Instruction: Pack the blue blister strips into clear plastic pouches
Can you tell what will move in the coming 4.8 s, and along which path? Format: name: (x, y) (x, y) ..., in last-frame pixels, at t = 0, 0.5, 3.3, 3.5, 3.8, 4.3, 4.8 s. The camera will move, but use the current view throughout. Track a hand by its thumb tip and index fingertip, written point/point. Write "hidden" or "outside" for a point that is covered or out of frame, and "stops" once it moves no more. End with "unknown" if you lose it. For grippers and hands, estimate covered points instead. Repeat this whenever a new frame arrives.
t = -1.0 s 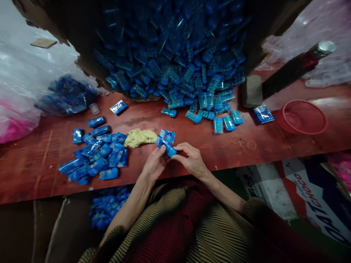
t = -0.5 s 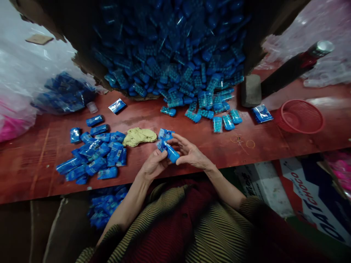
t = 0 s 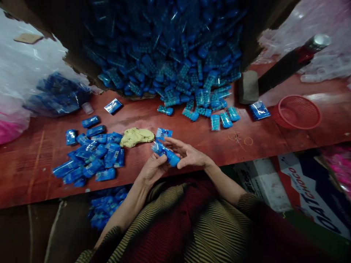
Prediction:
blue printed plastic pouch: (163, 134) (163, 134) hidden (160, 138) (158, 144) (162, 147) (156, 148)
blue blister strip: (190, 115) (190, 115) (190, 115) (190, 115) (190, 115) (190, 115) (173, 133)

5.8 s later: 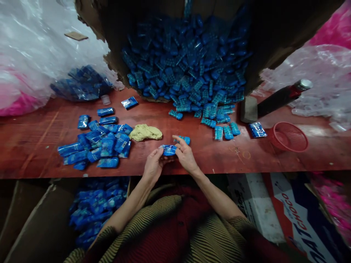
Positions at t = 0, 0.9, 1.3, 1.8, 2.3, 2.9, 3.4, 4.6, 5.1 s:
blue printed plastic pouch: (168, 150) (165, 151) (164, 149) (168, 152) (169, 156) (166, 152) (164, 150) (165, 150) (160, 145)
blue blister strip: (183, 140) (179, 142) (175, 147) (174, 148) (175, 148) (177, 148) (174, 145) (177, 152) (172, 151)
left hand: (165, 148)/(165, 152) (161, 152)/(161, 154) (160, 151)/(160, 153) (165, 150)/(162, 155) (166, 151)/(165, 154) (162, 149)/(162, 155) (158, 148)/(160, 153) (160, 144)/(158, 150) (165, 146)/(164, 148)
right hand: (174, 149)/(171, 136) (182, 145)/(179, 137) (178, 150)/(174, 141) (175, 149)/(171, 140) (174, 151)/(171, 141) (180, 146)/(180, 142) (177, 150)/(175, 143) (178, 151)/(175, 148) (172, 155)/(172, 153)

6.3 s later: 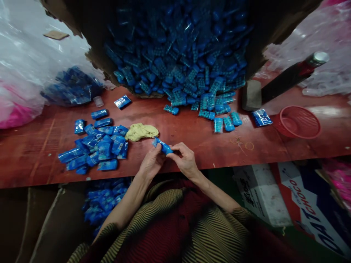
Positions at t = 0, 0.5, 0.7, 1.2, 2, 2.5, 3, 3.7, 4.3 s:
blue printed plastic pouch: (160, 145) (161, 147) (164, 150) (166, 150) (162, 145) (162, 146) (158, 149) (160, 150) (164, 153)
blue blister strip: (167, 150) (168, 153) (168, 156) (169, 156) (167, 149) (167, 150) (166, 152) (169, 154) (172, 157)
left hand: (162, 142)/(163, 146) (163, 146)/(165, 144) (165, 148)/(169, 145) (167, 148)/(170, 145) (167, 144)/(166, 147) (164, 146)/(166, 143) (165, 151)/(166, 147) (167, 152)/(172, 145) (176, 156)/(177, 150)
right hand: (168, 154)/(168, 152) (170, 158)/(171, 136) (170, 165)/(169, 134) (170, 164)/(168, 137) (171, 155)/(170, 148) (170, 155)/(170, 147) (170, 156)/(171, 142) (173, 159)/(170, 136) (176, 165)/(169, 139)

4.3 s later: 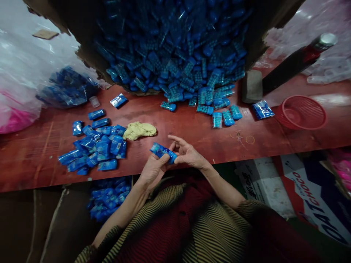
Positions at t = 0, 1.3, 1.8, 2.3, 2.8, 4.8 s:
blue printed plastic pouch: (161, 151) (159, 147) (160, 145) (161, 146) (157, 145) hidden
blue blister strip: (169, 156) (165, 148) (164, 147) (165, 148) (160, 147) hidden
left hand: (172, 154)/(174, 147) (168, 146)/(172, 145) (162, 142)/(171, 142) (164, 147)/(171, 146) (161, 146)/(167, 147) (147, 136)/(144, 125)
right hand: (173, 163)/(166, 137) (169, 151)/(164, 138) (170, 149)/(165, 143) (167, 154)/(162, 141) (164, 152)/(161, 146) (119, 104)/(114, 101)

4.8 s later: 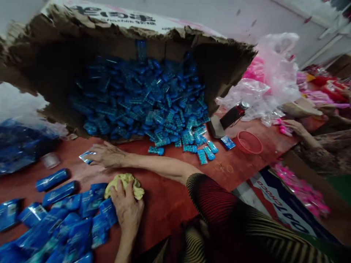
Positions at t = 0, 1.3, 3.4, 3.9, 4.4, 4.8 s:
pile of packed blue pouches: (60, 230) (60, 230) outside outside outside outside
packed blue pouch: (53, 179) (53, 179) (53, 179) (53, 179) (16, 213) outside
left hand: (137, 192)/(132, 179) (128, 124)/(115, 122) (53, 222)/(61, 214) outside outside outside
right hand: (97, 160)/(90, 157) (142, 130)/(141, 128) outside/(83, 240) outside outside outside

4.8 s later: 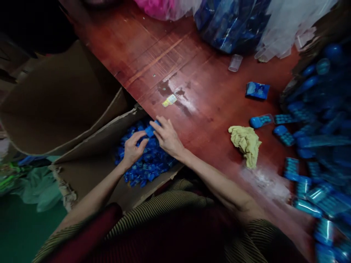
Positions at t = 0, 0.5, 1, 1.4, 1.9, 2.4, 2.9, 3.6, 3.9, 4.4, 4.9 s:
yellow cloth: (246, 144) (246, 144) (246, 144) (246, 144) (246, 144) (240, 133) (230, 134) (224, 132) (226, 130) (223, 125) (224, 126)
stack of flat blue pouches: (257, 91) (257, 91) (257, 91) (257, 91) (257, 91) (257, 91) (257, 91) (257, 91) (254, 85) (238, 114) (240, 114)
pile of packed blue pouches: (145, 159) (143, 152) (144, 152) (148, 153) (146, 153) (154, 148) stops
packed blue pouch: hidden (191, 165) (190, 176) (189, 188) hidden hidden hidden hidden hidden hidden hidden
left hand: (148, 138)/(149, 133) (169, 152)/(170, 144) (164, 157)/(165, 151) (148, 159)/(147, 153) (166, 167)/(170, 160) (158, 155)/(158, 151) (227, 151)/(228, 135) (224, 148)/(229, 138) (224, 144)/(226, 134) (221, 136)/(222, 127) (225, 124)/(223, 122)
right hand: (155, 131)/(150, 123) (193, 176)/(193, 169) unknown

